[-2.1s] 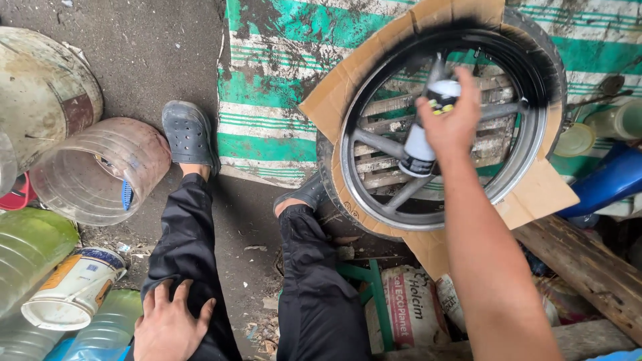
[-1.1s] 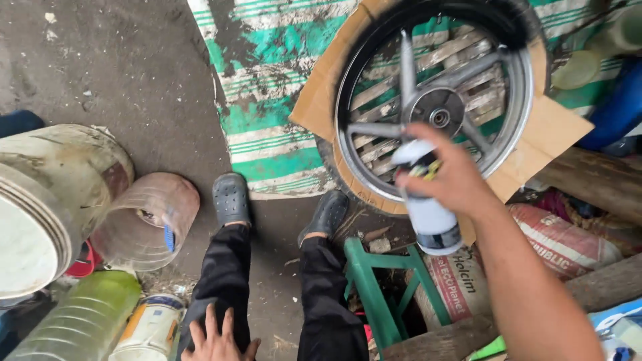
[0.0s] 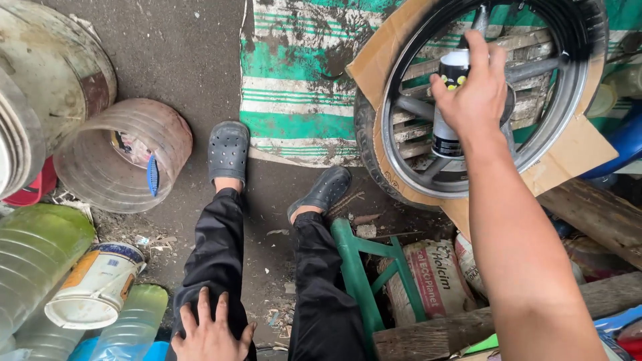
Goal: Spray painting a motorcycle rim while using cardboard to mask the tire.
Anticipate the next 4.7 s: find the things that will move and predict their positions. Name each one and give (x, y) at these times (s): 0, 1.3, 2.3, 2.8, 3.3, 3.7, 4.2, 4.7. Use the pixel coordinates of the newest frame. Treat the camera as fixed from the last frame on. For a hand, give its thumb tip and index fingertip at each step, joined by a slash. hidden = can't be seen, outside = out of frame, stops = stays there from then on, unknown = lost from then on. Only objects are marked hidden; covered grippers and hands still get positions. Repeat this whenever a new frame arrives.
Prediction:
black and white spray paint can: (452, 104) (448, 123) (414, 185) (453, 176) (397, 300) (407, 270) (433, 321) (430, 300)
left hand: (256, 326)/(223, 294) (257, 330)/(225, 302) (255, 334)/(224, 306) (251, 333)/(220, 304) (224, 315)/(201, 275) (231, 301)/(217, 247) (127, 147)/(149, 67) (198, 63)/(220, 10)
right hand: (434, 82)/(462, 40) (425, 108)/(442, 67) (397, 175)/(409, 144) (441, 154)/(478, 122) (433, 264)/(438, 258) (427, 274)/(436, 269) (456, 326)/(453, 296) (472, 296)/(464, 264)

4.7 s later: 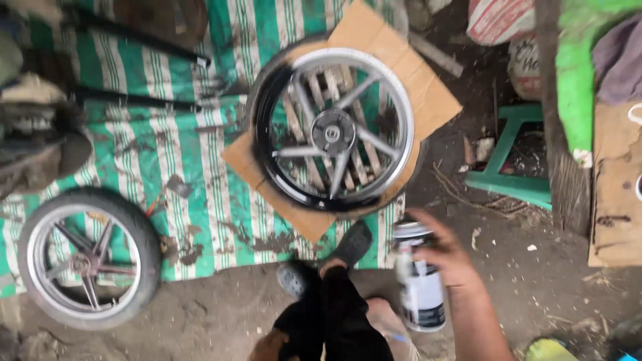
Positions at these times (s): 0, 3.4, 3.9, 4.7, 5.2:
black and white spray paint can: (419, 274) (354, 89) (300, 88) (317, 77) (301, 81)
left hand: (301, 351)/(287, 329) (177, 257)/(164, 221) (177, 252)/(163, 219) (174, 248)/(162, 216) (173, 249)/(161, 217)
right hand: (422, 241)/(421, 207) (356, 73)/(382, 58) (301, 77)/(316, 54) (319, 67)/(335, 43) (301, 73)/(311, 44)

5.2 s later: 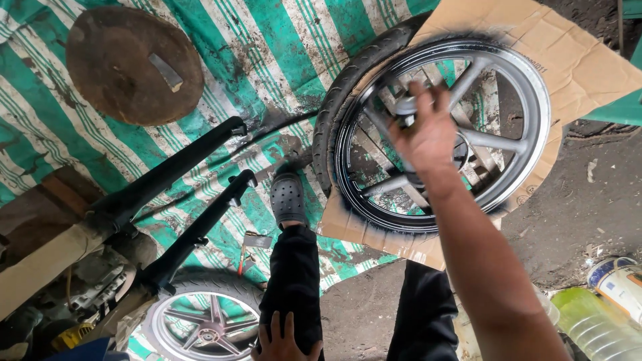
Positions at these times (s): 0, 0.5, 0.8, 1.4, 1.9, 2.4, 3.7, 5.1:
black and white spray paint can: (411, 138) (439, 121) (388, 156) (407, 143) (392, 168) (424, 142) (479, 141) (484, 134)
left hand: (322, 343)/(289, 314) (321, 345)/(289, 314) (323, 345)/(290, 314) (323, 347)/(290, 315) (323, 346)/(290, 316) (322, 346)/(290, 315) (310, 332)/(278, 303) (302, 300)/(276, 267)
right hand: (401, 122)/(412, 83) (432, 98)/(456, 62) (377, 144)/(386, 110) (403, 126)/(408, 92) (376, 160)/(391, 131) (412, 113)/(446, 88) (497, 106)/(542, 107) (490, 104)/(537, 98)

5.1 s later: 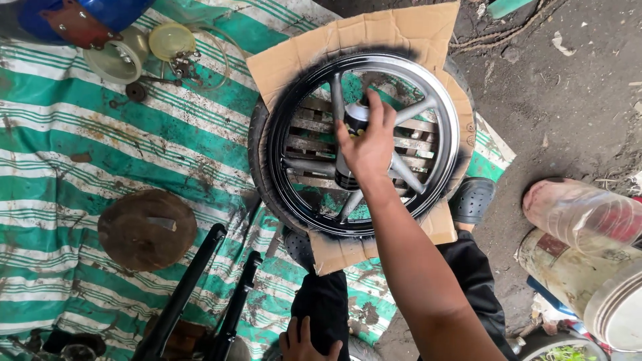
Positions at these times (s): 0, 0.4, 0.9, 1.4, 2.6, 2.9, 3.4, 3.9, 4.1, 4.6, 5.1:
black and white spray paint can: (352, 143) (374, 126) (342, 153) (413, 145) outside outside outside outside outside outside outside
left hand: (340, 336)/(307, 318) (340, 333)/(307, 317) (341, 331)/(307, 319) (337, 331)/(303, 313) (337, 359)/(314, 336) outside outside outside outside outside outside
right hand: (338, 121)/(368, 92) (366, 95)/(396, 72) (324, 146)/(341, 115) (416, 112)/(456, 100) outside/(565, 291) outside unknown

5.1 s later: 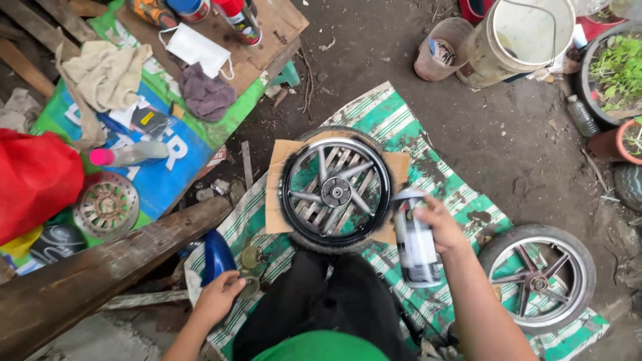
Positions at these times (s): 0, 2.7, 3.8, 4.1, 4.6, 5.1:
black and white spray paint can: (415, 239) (337, 169) (348, 164) (320, 173) (315, 169) (322, 171)
left hand: (245, 278)/(239, 275) (259, 301)/(245, 285) (262, 302)/(246, 285) (263, 293)/(247, 279) (262, 286)/(247, 275) (263, 285)/(247, 276)
right hand: (428, 198)/(422, 191) (335, 158)/(345, 146) (345, 153)/(355, 139) (315, 169)/(322, 151) (310, 164)/(317, 148) (319, 166)/(324, 149)

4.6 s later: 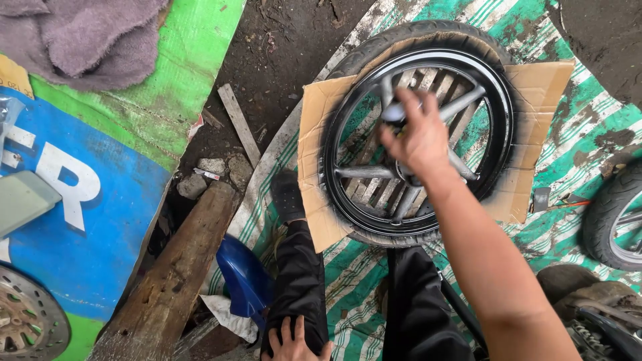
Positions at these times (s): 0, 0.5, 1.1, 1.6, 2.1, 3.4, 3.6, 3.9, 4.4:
black and white spray paint can: (399, 135) (408, 134) (417, 132) (361, 206) (429, 138) (382, 224) (382, 212) (426, 153) (469, 157)
left hand: (333, 340)/(301, 317) (334, 342)/(301, 320) (335, 343)/(301, 321) (336, 343)/(302, 322) (335, 343)/(302, 324) (347, 345)/(312, 328) (346, 345)/(311, 327) (341, 343)/(306, 325) (306, 328)/(276, 306)
right hand: (387, 126)/(399, 88) (397, 123)/(410, 85) (406, 116)/(422, 78) (350, 216)/(350, 188) (422, 115)/(461, 90) (371, 236)/(372, 210) (370, 221)/(375, 197) (423, 127)/(453, 107) (492, 130)/(533, 133)

